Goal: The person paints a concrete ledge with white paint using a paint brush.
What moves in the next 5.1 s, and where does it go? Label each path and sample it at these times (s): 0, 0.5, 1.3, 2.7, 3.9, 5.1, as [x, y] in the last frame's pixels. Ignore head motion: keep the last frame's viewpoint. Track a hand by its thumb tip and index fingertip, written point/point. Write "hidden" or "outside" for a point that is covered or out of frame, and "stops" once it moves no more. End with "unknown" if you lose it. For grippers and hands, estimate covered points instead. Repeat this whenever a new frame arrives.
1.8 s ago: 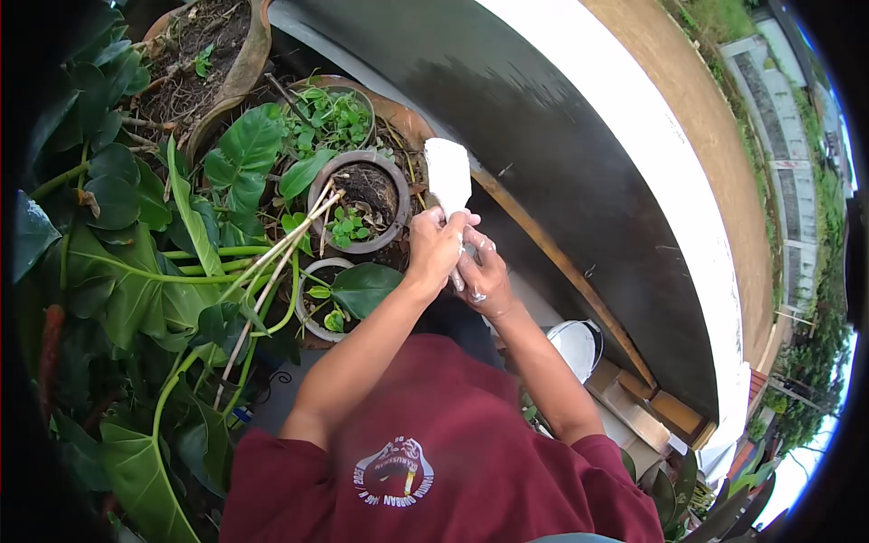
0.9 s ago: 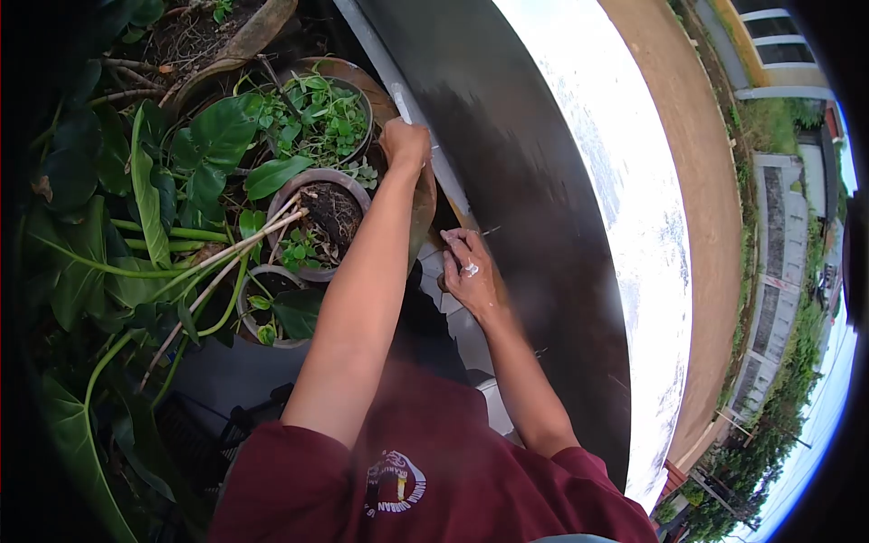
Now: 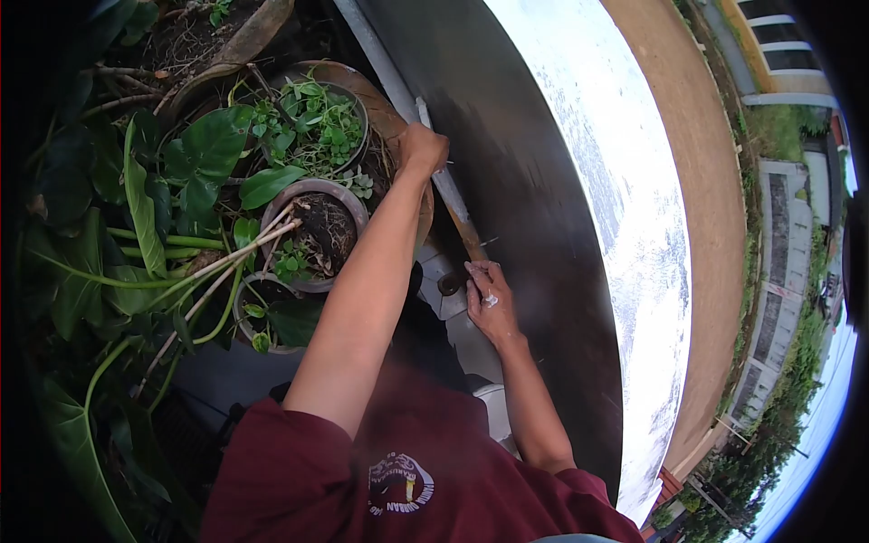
white paint brush: [428, 129] [452, 181] [409, 113] [433, 183] [433, 173] [399, 155]
left hand: [437, 143]/[432, 148] [457, 197]/[452, 202] [418, 123]/[410, 124] [435, 199]/[428, 191] [438, 185]/[430, 186] [411, 178]/[370, 145]
right hand: [474, 285]/[468, 265] [472, 308]/[466, 287] [453, 250]/[453, 233] [462, 255]/[464, 233] [496, 324]/[498, 308] [499, 328]/[500, 312]

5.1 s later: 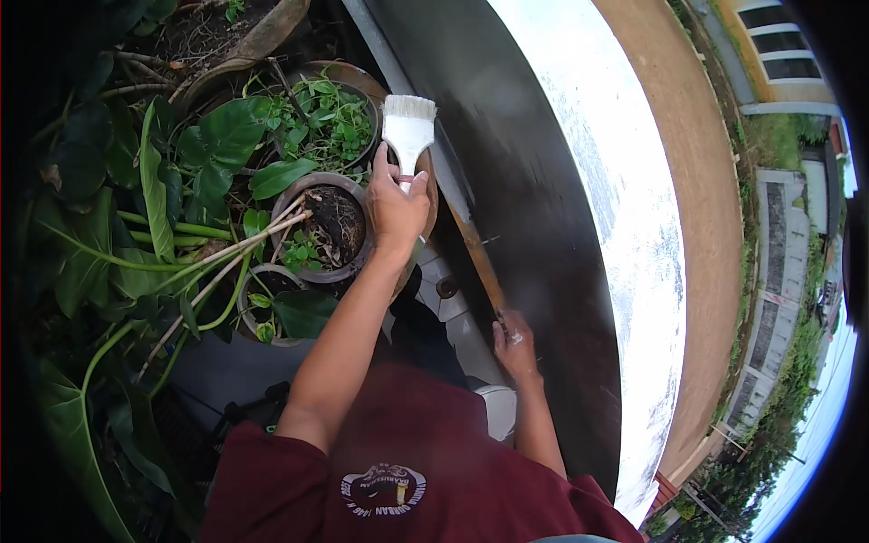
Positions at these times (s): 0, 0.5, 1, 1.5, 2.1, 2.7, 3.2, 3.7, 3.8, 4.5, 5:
white paint brush: [409, 152] [418, 113] [447, 160] [441, 172] [467, 226] [469, 226] [450, 174] [454, 189] [463, 209] [461, 241] [476, 270]
left hand: [420, 174]/[381, 142] [426, 126]/[415, 121] [457, 178]/[445, 169] [444, 205]/[427, 182] [470, 250]/[456, 231] [477, 254]/[467, 238] [460, 201]/[454, 191] [457, 224]/[445, 193] [464, 240]/[455, 211] [461, 274]/[451, 246] [471, 299]/[465, 274]
right hand: [499, 324]/[500, 308] [503, 332]/[504, 320] [508, 337]/[510, 325] [508, 341]/[509, 330] [510, 346]/[511, 334] [510, 348]/[511, 336] [510, 335]/[512, 323] [484, 308]/[484, 294] [486, 306]/[485, 292] [486, 324]/[486, 312] [495, 342]/[496, 328]

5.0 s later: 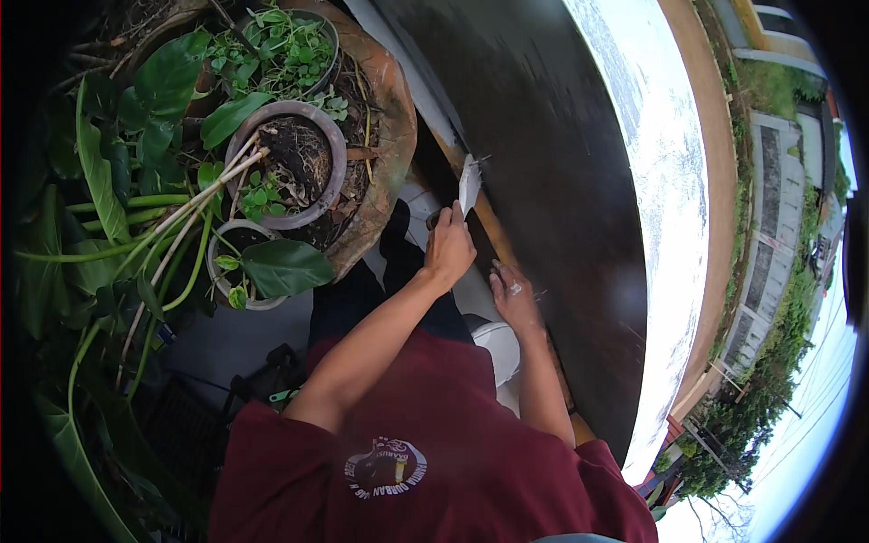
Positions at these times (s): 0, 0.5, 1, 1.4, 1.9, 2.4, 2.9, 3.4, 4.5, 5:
white paint brush: [467, 197] [430, 93] [392, 42] [425, 97] [438, 117] [435, 107] [395, 66] [415, 120] outside outside
left hand: [465, 229]/[455, 202] [446, 128]/[427, 102] [410, 71]/[383, 49] [433, 130]/[413, 105] [440, 162]/[422, 122] [437, 146]/[424, 118] [404, 124]/[391, 94] [445, 216]/[432, 174] [407, 144]/[400, 111] [410, 148]/[400, 112]
right hand: [496, 276]/[495, 260] [499, 276]/[499, 261] [496, 267]/[497, 253] [499, 279]/[499, 266] [503, 276]/[503, 266] [454, 163]/[456, 139] [403, 100]/[392, 90] [414, 130]/[422, 124] outside outside

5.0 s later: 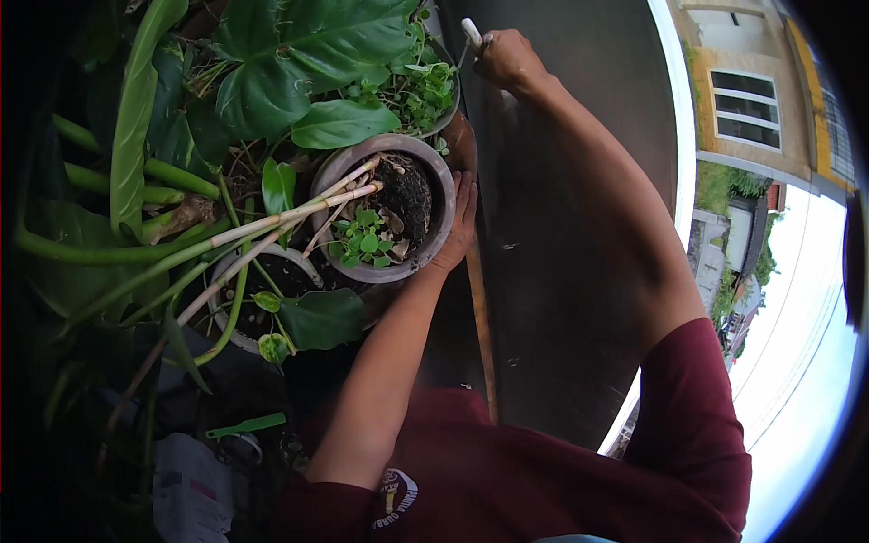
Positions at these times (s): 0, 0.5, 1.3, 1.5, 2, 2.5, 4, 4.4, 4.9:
white paint brush: [489, 62] [473, 52] [482, 83] [484, 104] [491, 128] [496, 90] [543, 158] outside [494, 73]
right hand: [479, 56]/[480, 54] [467, 46]/[466, 46] [466, 82]/[474, 77] [470, 98]/[474, 94] [479, 122]/[484, 118] [485, 90]/[494, 88] [536, 162]/[545, 151] outside [491, 87]/[484, 82]

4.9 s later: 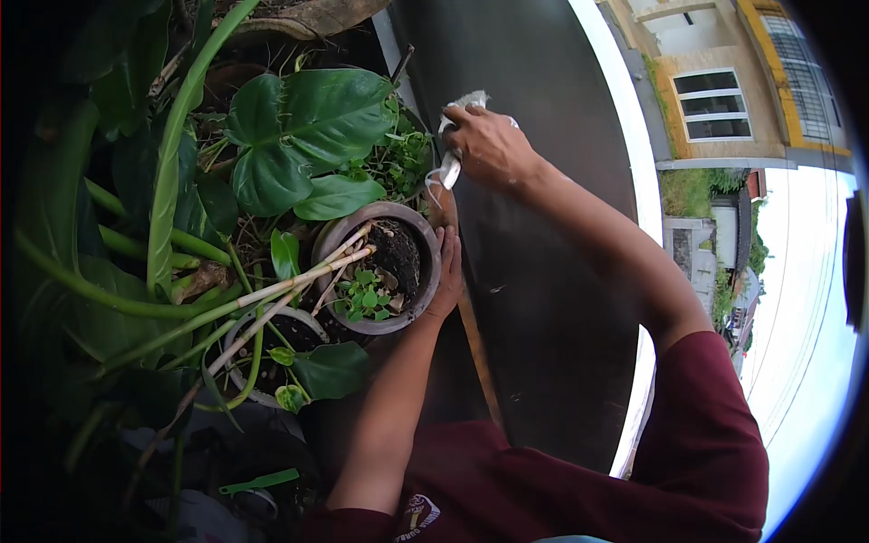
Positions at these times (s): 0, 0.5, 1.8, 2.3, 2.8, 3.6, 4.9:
white paint brush: [462, 136] [479, 234] [448, 124] [464, 195] [477, 282] [466, 234] [481, 258]
right hand: [460, 149]/[454, 145] [464, 247]/[472, 244] [447, 142]/[441, 130] [470, 208]/[461, 203] [475, 301]/[473, 296] [463, 253]/[460, 247] [468, 279]/[468, 270]

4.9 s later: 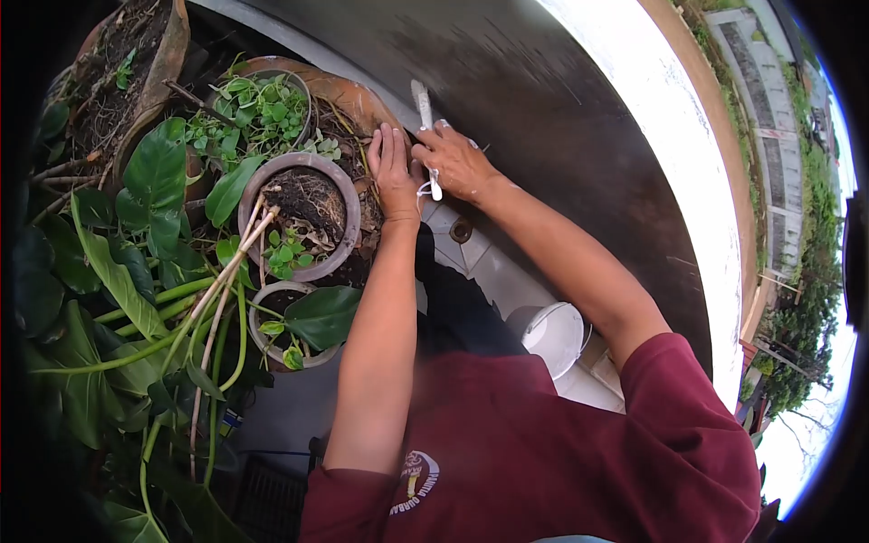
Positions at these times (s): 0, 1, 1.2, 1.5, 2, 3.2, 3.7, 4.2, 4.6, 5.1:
white paint brush: [428, 136] [364, 76] [446, 147] [355, 56] [401, 54] [377, 117] [371, 83] [389, 62] [400, 113] [440, 154]
right hand: [425, 165]/[420, 155] [360, 106]/[360, 99] [427, 175]/[431, 171] [348, 99]/[344, 87] [393, 98]/[397, 88] [345, 146]/[355, 130] [355, 128]/[369, 119] [389, 116]/[390, 106] [391, 160]/[393, 155] [426, 197]/[426, 191]

